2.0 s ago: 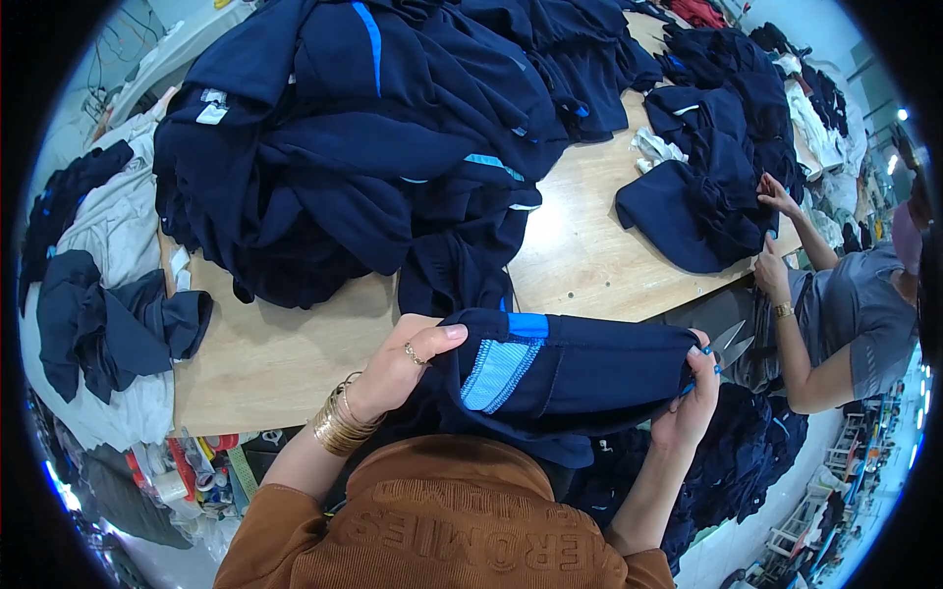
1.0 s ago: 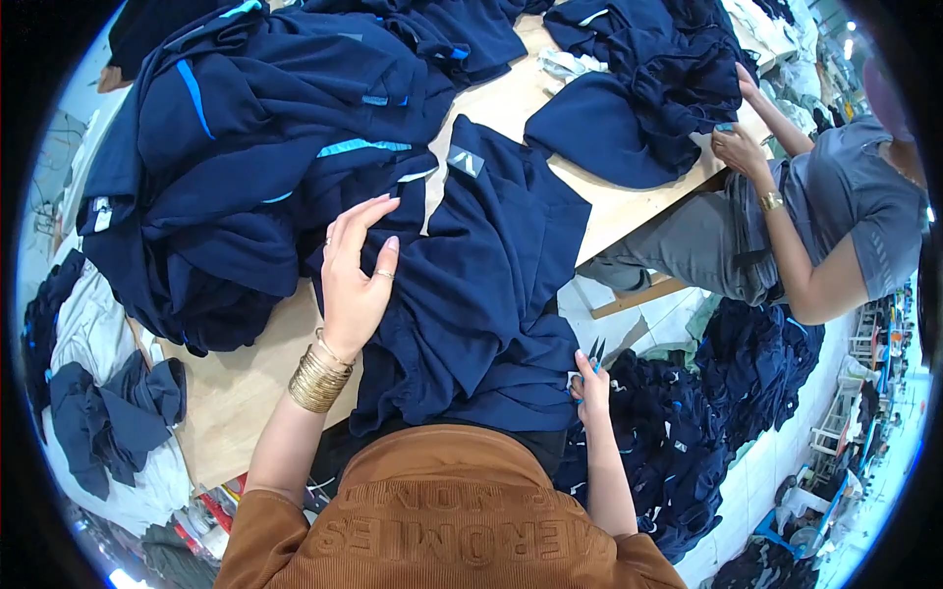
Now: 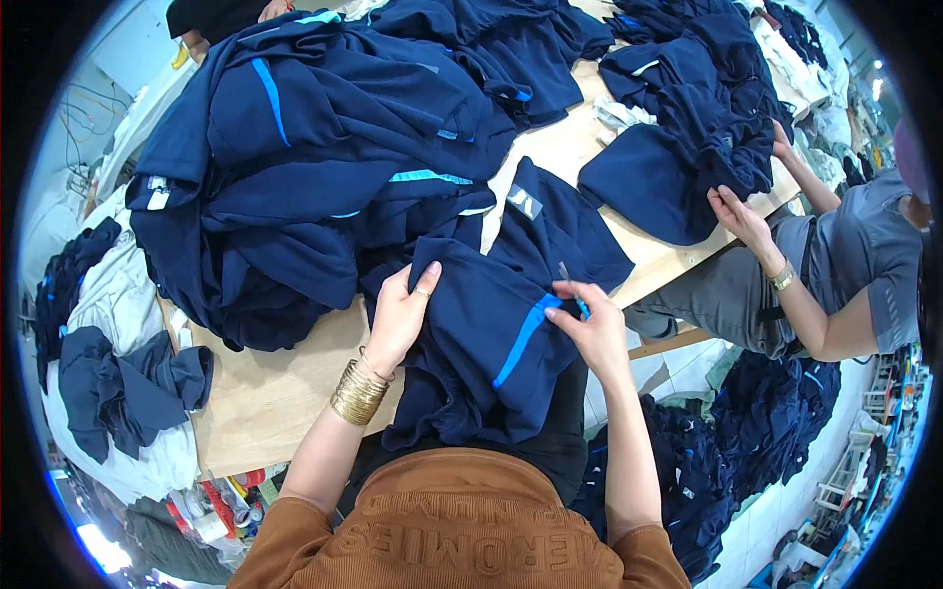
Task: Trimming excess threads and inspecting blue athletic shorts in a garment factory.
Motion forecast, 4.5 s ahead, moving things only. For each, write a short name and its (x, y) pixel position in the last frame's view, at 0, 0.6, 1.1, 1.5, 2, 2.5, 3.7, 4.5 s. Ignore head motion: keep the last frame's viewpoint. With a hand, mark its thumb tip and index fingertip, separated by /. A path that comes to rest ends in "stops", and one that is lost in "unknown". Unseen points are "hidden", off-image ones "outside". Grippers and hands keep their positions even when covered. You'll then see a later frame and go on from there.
navy athletic shorts: (494, 302) (497, 289) (491, 304) (496, 310) (479, 317) (489, 306) stops
blue-handled thread snips: (576, 297) (526, 387) (580, 437) (577, 415) (554, 299) (585, 318) (554, 370) (602, 355)
left hand: (436, 268)/(443, 275) (491, 313)/(517, 325) (464, 310)/(505, 307) (428, 337)/(457, 327) (403, 371)/(410, 357) (501, 333)/(499, 323) (519, 337)/(520, 354) (504, 346)/(504, 349)
right hand: (556, 308)/(563, 292) (524, 377)/(519, 351) (565, 404)/(565, 389) (553, 409)/(556, 393) (520, 303)/(528, 306) (545, 324)/(543, 320) (532, 376)/(564, 357) (569, 341)/(577, 341)

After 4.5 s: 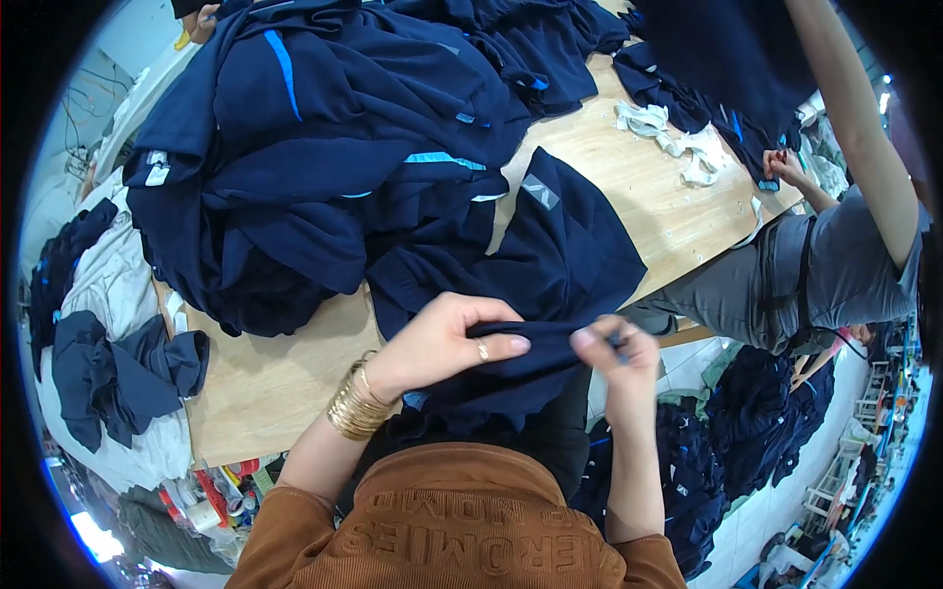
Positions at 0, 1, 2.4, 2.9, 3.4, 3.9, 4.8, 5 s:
navy athletic shorts: (508, 287) (506, 289) (514, 288) (508, 287) (509, 286) (509, 290) (528, 336) (543, 279)
blue-handled thread snips: (619, 348) (635, 342) (583, 389) (589, 386) (585, 387) (624, 386) (752, 366) (738, 186)
left hand: (520, 336)/(518, 339) (534, 360)/(529, 362) (541, 355)/(540, 364) (546, 349)/(534, 366) (549, 352)/(533, 369) (542, 345)/(532, 362) (436, 303)/(469, 275) (435, 169)/(458, 133)
right hand: (586, 333)/(593, 333) (597, 336)/(598, 351) (559, 392)/(586, 374) (564, 391)/(591, 373) (562, 388)/(588, 374) (569, 381)/(592, 344) (716, 320)/(728, 321) (709, 179)/(716, 167)

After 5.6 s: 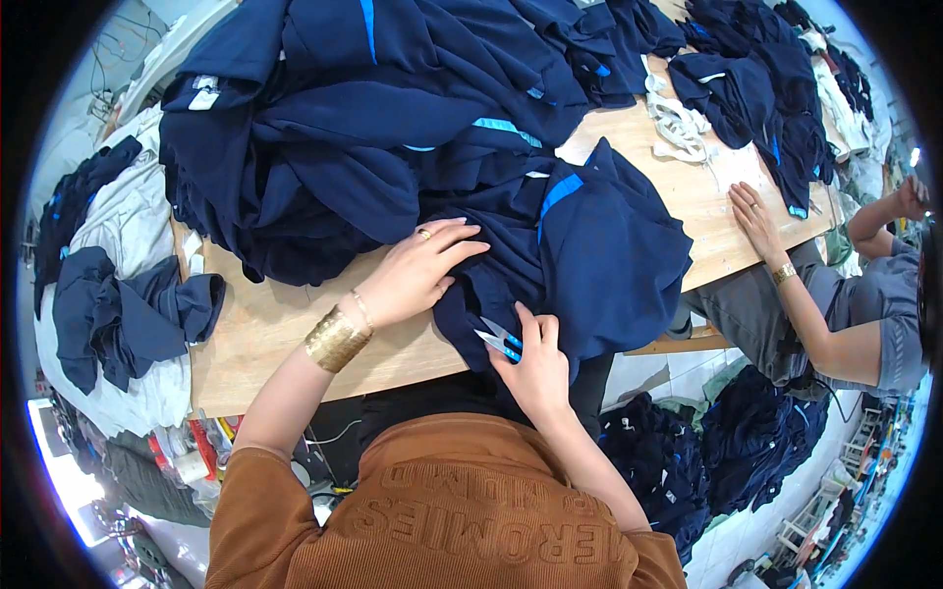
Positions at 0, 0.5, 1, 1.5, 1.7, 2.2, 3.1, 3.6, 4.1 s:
navy athletic shorts: (567, 258) (562, 303) (593, 318) (620, 392) (599, 373) (603, 339) stops
blue-handled thread snips: (502, 342) (738, 285) (819, 296) (767, 425) (715, 371) (632, 387) (630, 381) (626, 383) (619, 385)
left hand: (453, 270)/(481, 246) (482, 200)/(492, 206) (416, 165)/(434, 189) (512, 421)/(541, 417) (577, 402)/(577, 393) (593, 362)/(590, 355) (599, 371)/(594, 363) (590, 366)/(592, 355) (590, 372)/(592, 361)
right hand: (500, 344)/(522, 311) (721, 312)/(723, 288) (801, 332)/(795, 328) (735, 445)/(739, 425) (697, 371)/(699, 370) (619, 391)/(639, 379) (615, 382)/(637, 375) (610, 385)/(634, 377) (605, 387)/(628, 376)

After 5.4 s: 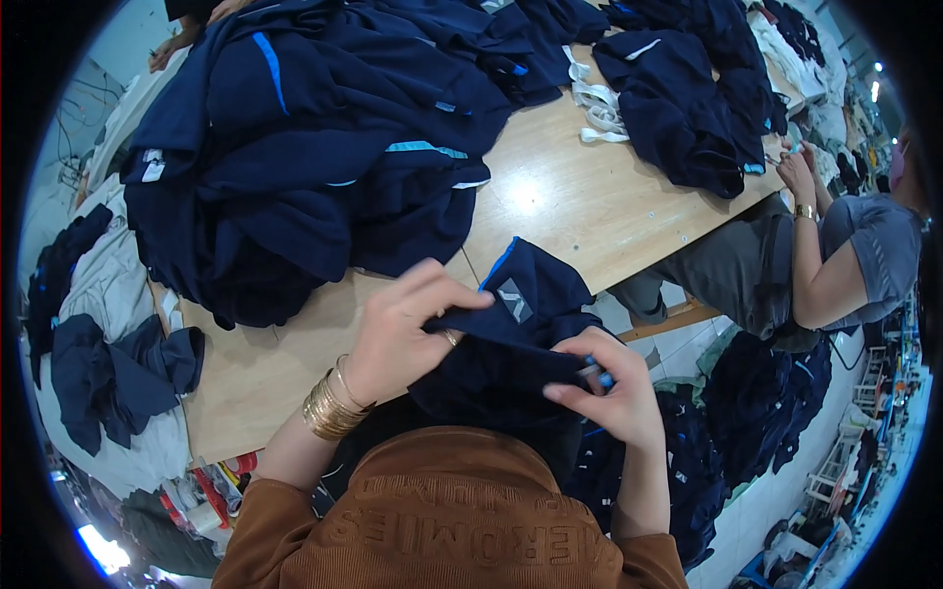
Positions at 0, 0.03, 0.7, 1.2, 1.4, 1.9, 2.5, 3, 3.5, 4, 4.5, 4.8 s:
navy athletic shorts: (516, 346) (512, 345) (521, 345) (517, 329) (532, 318) (536, 326) (533, 329) (528, 327) (526, 328) (529, 327) (534, 335) (541, 367)
blue-handled thread snips: (595, 374) (574, 378) (621, 414) (628, 380) (611, 402) (595, 412) (596, 411) (612, 375) (596, 369) (594, 363) (613, 347) (652, 299)
left hand: (461, 335)/(477, 309) (450, 320)/(467, 293) (423, 334)/(428, 328) (544, 388)/(571, 372) (532, 327)/(554, 320) (521, 337)/(532, 322) (513, 333)/(527, 323) (532, 352)/(528, 332) (541, 351)/(537, 335) (540, 348)/(536, 337) (522, 334)/(529, 315) (562, 368)/(568, 294)
right hand: (562, 378)/(560, 358) (555, 384)/(553, 361) (610, 369)/(619, 367) (604, 360)/(614, 345) (592, 371)/(601, 365) (575, 398)/(579, 381) (569, 397)/(577, 380) (591, 390)/(612, 365) (562, 369)/(602, 361) (564, 363)/(602, 359) (581, 330)/(587, 316) (587, 310)/(604, 301)

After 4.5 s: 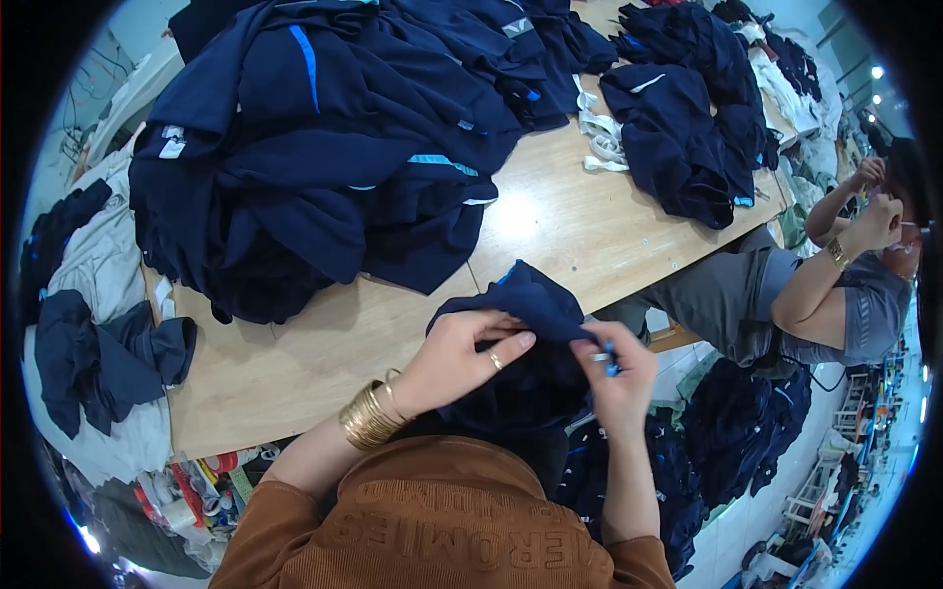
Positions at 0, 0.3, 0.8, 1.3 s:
navy athletic shorts: (533, 346) (548, 371) (468, 287) (494, 300)
blue-handled thread snips: (606, 359) (649, 312) (669, 273) (760, 279)
left hand: (523, 344)/(529, 327) (567, 372)/(573, 307) (308, 118)/(343, 111) (247, 164)/(265, 146)
right hand: (577, 343)/(582, 330) (593, 320)/(606, 313) (639, 305)/(629, 287) (719, 319)/(727, 293)

